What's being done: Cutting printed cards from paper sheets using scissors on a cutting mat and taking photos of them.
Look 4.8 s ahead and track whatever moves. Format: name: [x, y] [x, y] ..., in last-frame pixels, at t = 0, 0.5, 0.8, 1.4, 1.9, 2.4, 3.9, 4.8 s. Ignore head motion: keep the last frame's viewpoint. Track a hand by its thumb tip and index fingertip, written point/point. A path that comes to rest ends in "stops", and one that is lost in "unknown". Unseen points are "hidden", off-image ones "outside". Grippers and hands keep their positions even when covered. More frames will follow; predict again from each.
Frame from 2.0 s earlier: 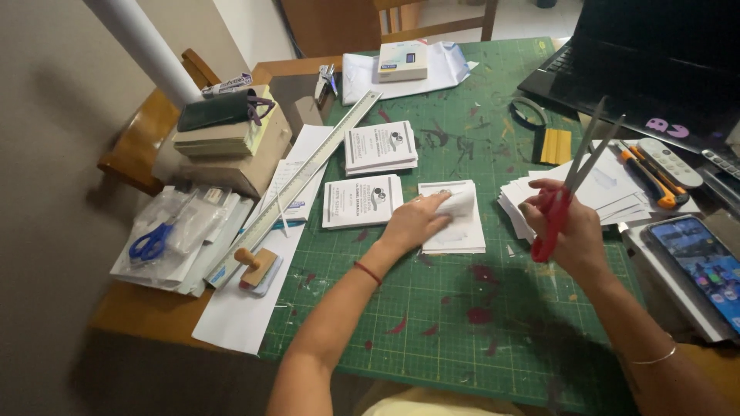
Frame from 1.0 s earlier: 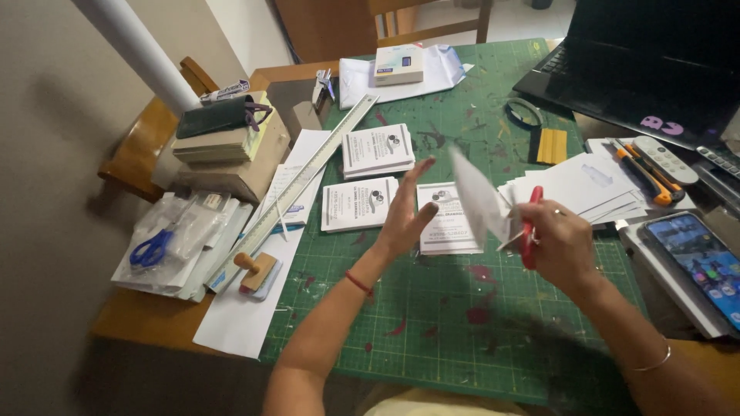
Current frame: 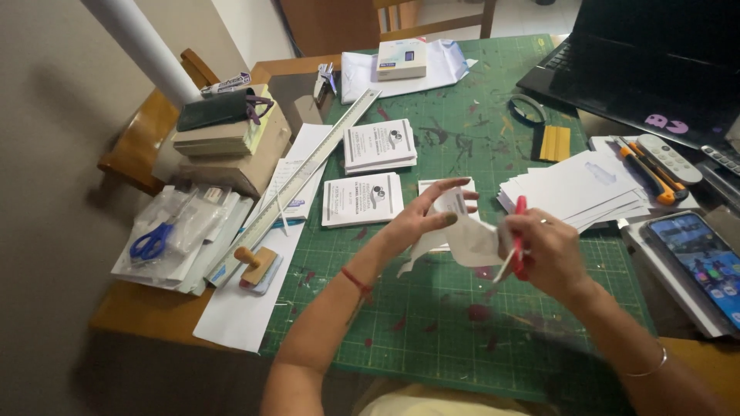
red-handled scissors: [516, 245] [629, 184] [618, 175] [525, 217] [505, 224] [504, 221] [481, 233] [482, 229]
folded printed paper card: [462, 233] [481, 217] [474, 220] [427, 163] [453, 182] [448, 179] [456, 193] [451, 192]
left hand: [456, 219]/[467, 177] [441, 207]/[448, 182] [433, 213]/[459, 198] [394, 178]/[401, 142] [409, 200]/[423, 161] [404, 200]/[420, 160] [411, 210]/[433, 169] [411, 204]/[419, 159]
right hand: [502, 248]/[500, 229] [578, 192]/[591, 172] [568, 195]/[581, 172] [513, 237]/[510, 222] [498, 250]/[499, 244] [497, 250]/[498, 244] [477, 258]/[485, 267] [483, 257]/[489, 263]

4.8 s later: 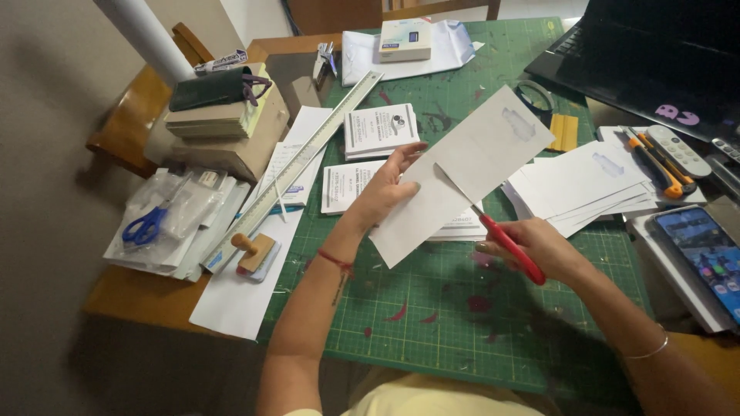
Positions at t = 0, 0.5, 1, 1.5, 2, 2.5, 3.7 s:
red-handled scissors: [484, 218] [485, 220] [485, 221] [484, 220] [481, 226] [538, 190] [530, 218]
folded printed paper card: [456, 180] [427, 207] [433, 209] [427, 218] [413, 234] [431, 162] [469, 140]
cut paper half with stamp: hidden hidden hidden hidden [477, 181] [469, 178] [483, 133]
left hand: [414, 191]/[423, 145] [420, 172]/[425, 173] [429, 182]/[436, 184] [428, 184]/[433, 184] [427, 199]/[431, 203] [423, 147]/[420, 151] [451, 121]/[452, 117]
right hand: [485, 246]/[490, 253] [485, 246]/[490, 254] [483, 245]/[489, 253] [487, 244]/[494, 255] [483, 248]/[493, 259] [529, 213]/[530, 227] [515, 233]/[526, 241]

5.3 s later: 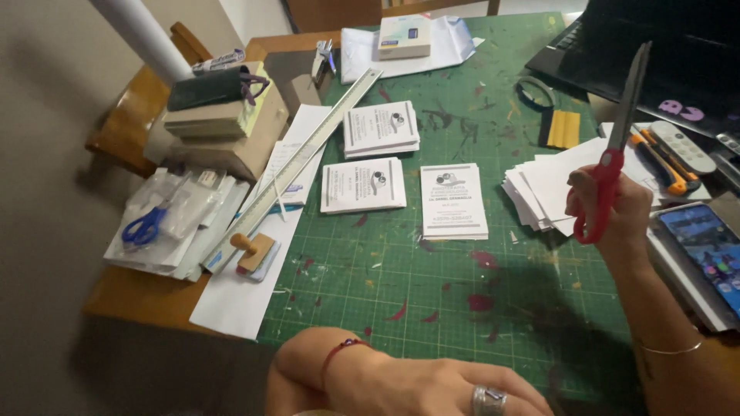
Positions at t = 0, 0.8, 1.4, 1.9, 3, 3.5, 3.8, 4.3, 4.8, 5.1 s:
red-handled scissors: [613, 155] [588, 159] [577, 164] [579, 161] [559, 181] [527, 205] [526, 209] [573, 192] [574, 186] [554, 178]
folded printed paper card: [453, 200] [453, 200] [453, 200] [453, 200] [461, 164] [488, 188] [474, 183] [534, 154] [500, 194] [467, 168]
right hand: [574, 177]/[574, 177] [555, 186]/[559, 181] [547, 189]/[554, 182] [549, 187]/[555, 179] [514, 202]/[535, 170] [516, 204]/[527, 178] [504, 214]/[524, 181] [548, 186]/[569, 178] [527, 190]/[547, 172] [525, 197]/[531, 180]

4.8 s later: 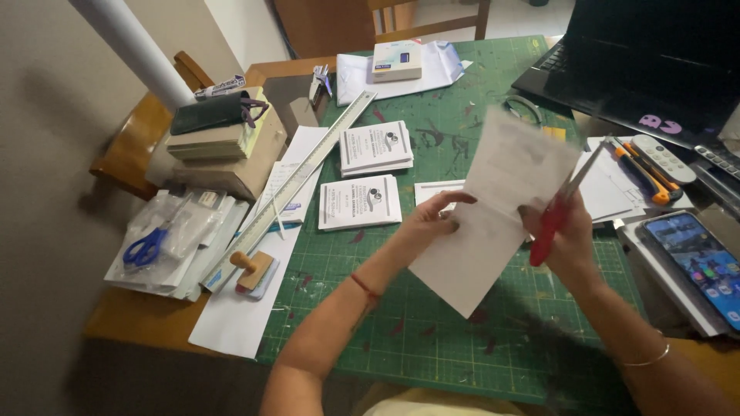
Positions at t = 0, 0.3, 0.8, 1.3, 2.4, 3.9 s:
red-handled scissors: [563, 201] [544, 193] [507, 239] [489, 235] stops
folded printed paper card: [491, 210] [459, 186] [424, 171] [443, 192] [449, 194] [450, 196]
left hand: [461, 236]/[470, 199] [415, 212]/[436, 169] [391, 182]/[401, 155] [414, 201]/[424, 167] [418, 205]/[431, 170] [419, 206]/[431, 173]
right hand: [519, 205]/[537, 188] [517, 212]/[522, 195] [505, 265]/[498, 258] [489, 263]/[489, 258] stops

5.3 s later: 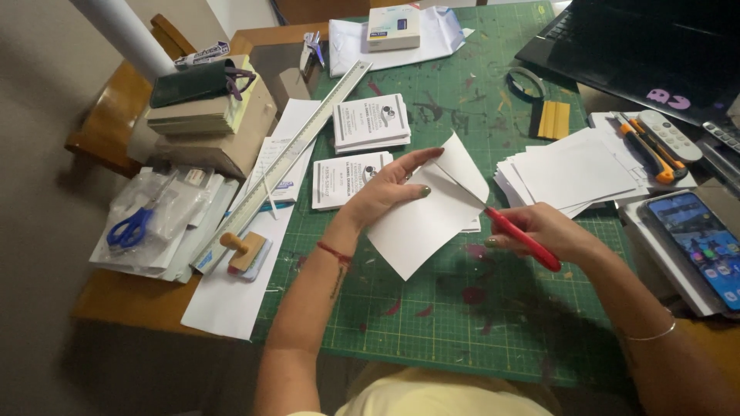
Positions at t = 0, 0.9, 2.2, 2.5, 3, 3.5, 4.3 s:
red-handled scissors: [490, 213] [493, 213] [578, 158] [571, 156] [520, 186] [591, 170] outside
folded printed paper card: [430, 208] [437, 202] [429, 229] [440, 247] [458, 187] [475, 161] hidden
cut paper half with stamp: hidden hidden [490, 124] [526, 158] [518, 181] [548, 142] [622, 148]
left hand: [425, 193]/[437, 148] [431, 202]/[441, 154] [431, 202]/[447, 152] [450, 217]/[471, 173] [437, 181]/[440, 141] [451, 163]/[444, 106] [563, 152]/[600, 123]
right hand: [495, 238]/[496, 242] [494, 235]/[496, 241] [552, 157]/[530, 165] [533, 178]/[538, 162] [496, 208]/[502, 183] [556, 170]/[571, 149] [664, 143]/[691, 122]

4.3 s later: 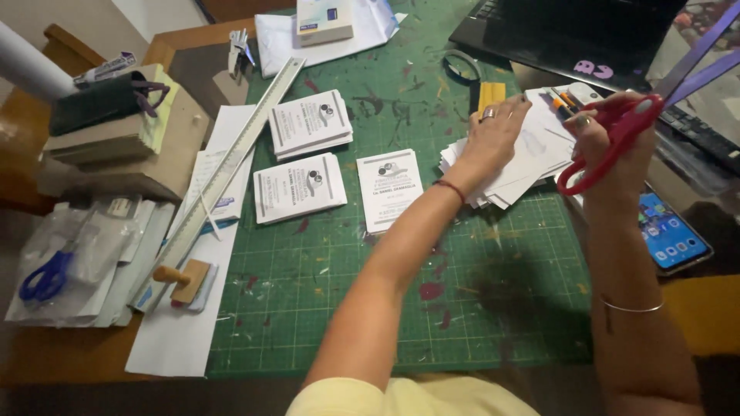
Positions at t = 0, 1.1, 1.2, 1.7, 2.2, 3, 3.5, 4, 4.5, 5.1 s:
red-handled scissors: [650, 109] [531, 129] [530, 130] [531, 132] [522, 132] [500, 144] [473, 181] [540, 135] [540, 125] [533, 123]
cut paper half with stamp: [526, 144] [473, 169] [473, 169] [473, 169] [473, 169] [473, 169] [473, 169] hidden hidden hidden
folded printed paper card: [390, 187] [390, 187] [390, 187] [390, 187] [390, 187] [394, 185] [415, 145] [422, 138] [426, 152] [425, 154]
left hand: [498, 135]/[528, 102] [403, 216]/[400, 180] [411, 217]/[408, 179] outside/[573, 397] [407, 211]/[396, 186] [401, 205]/[396, 178] [371, 178]/[365, 152] [359, 179]/[358, 155] [360, 176]/[360, 163] [353, 174]/[353, 159]
right hand: [580, 123]/[602, 101] [491, 153]/[498, 139] [491, 153]/[498, 140] [490, 155]/[497, 140] [486, 158]/[491, 142] [471, 169]/[475, 153] [440, 190]/[469, 152] [494, 150]/[523, 122] [492, 156]/[512, 125] [493, 149]/[508, 132]

